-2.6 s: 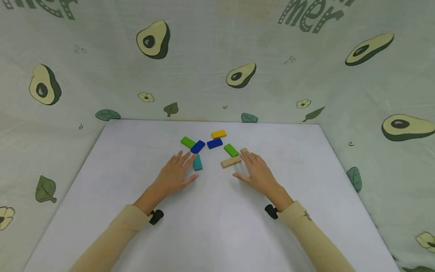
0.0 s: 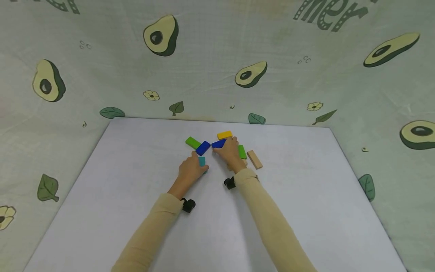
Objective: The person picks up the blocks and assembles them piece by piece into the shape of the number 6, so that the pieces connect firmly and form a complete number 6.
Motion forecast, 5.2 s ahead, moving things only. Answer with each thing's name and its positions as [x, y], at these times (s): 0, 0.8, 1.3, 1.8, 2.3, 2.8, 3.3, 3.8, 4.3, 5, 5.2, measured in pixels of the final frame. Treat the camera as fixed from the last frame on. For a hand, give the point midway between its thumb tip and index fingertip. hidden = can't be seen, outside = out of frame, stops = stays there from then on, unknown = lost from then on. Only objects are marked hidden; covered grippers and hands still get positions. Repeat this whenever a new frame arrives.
teal block: [202, 163] [202, 166] [207, 169] stops
dark blue block: [219, 144] [217, 151] [220, 156] stops
left hand: [200, 161] [202, 166] [207, 169] [209, 171] [208, 172] [206, 176] [208, 173] stops
right hand: [222, 144] [219, 152] [222, 156] [221, 158] [220, 157] [224, 159] [232, 167] [241, 169] stops

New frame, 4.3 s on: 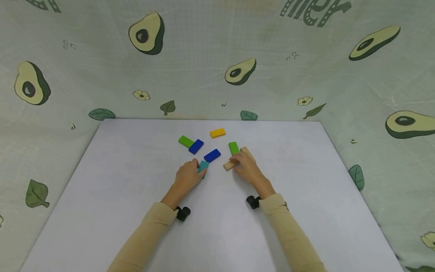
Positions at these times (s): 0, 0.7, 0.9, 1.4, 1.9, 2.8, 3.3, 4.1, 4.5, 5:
plain wooden block: [232, 164] [231, 164] [231, 164] [231, 164] [230, 165] [228, 168] [224, 172] [216, 181] [209, 184] [205, 186]
right hand: [233, 165] [232, 165] [232, 165] [232, 165] [233, 166] [231, 169] [227, 174] [218, 184] [210, 188] [205, 189]

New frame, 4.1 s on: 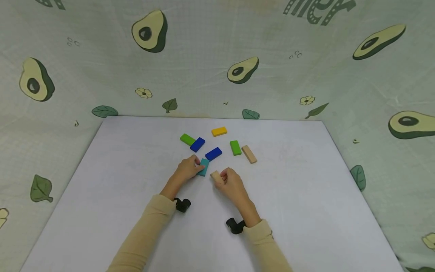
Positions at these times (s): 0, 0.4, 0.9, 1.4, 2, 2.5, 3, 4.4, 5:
plain wooden block: [217, 179] [211, 182] [206, 184] [204, 189] stops
right hand: [219, 182] [211, 186] [206, 187] [205, 186] [202, 185] [203, 185] [203, 185] [213, 152] [213, 152]

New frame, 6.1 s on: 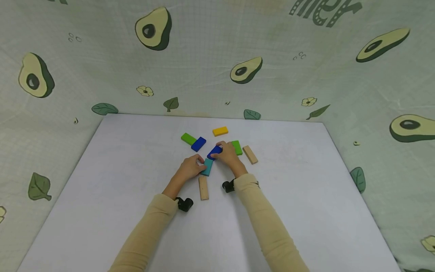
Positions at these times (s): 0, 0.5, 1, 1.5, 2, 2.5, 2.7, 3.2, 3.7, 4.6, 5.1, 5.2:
left hand: [205, 167] [205, 167] [205, 166] [204, 166] [204, 167] [205, 166] [205, 166] [204, 166] [205, 166] [200, 170] [202, 180] [202, 181]
right hand: [215, 149] [222, 157] [211, 182] [204, 193] [206, 196] [208, 196] [209, 196] [209, 196] [209, 195] [210, 191] stops

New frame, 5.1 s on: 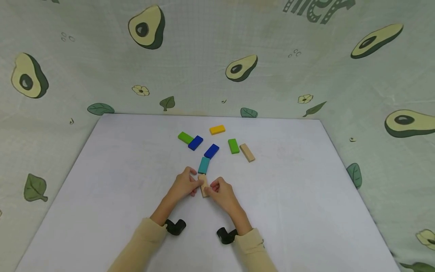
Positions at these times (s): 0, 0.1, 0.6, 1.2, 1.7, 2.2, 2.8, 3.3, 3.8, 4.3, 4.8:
green block: [233, 146] [233, 146] [233, 146] [233, 146] [234, 146] [234, 146] [233, 146] [234, 146] [236, 146] [234, 150] [231, 157]
right hand: [209, 190] [209, 189] [217, 179] [236, 154] [236, 149] [236, 151] [236, 152] [239, 150] [240, 151] [239, 155] [237, 164]

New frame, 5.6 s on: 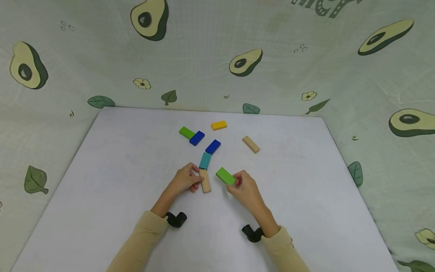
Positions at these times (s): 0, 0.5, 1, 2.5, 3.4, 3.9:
green block: [226, 177] [218, 192] [217, 199] stops
right hand: [231, 185] [225, 200] [222, 207] [220, 208] [228, 189] [243, 167]

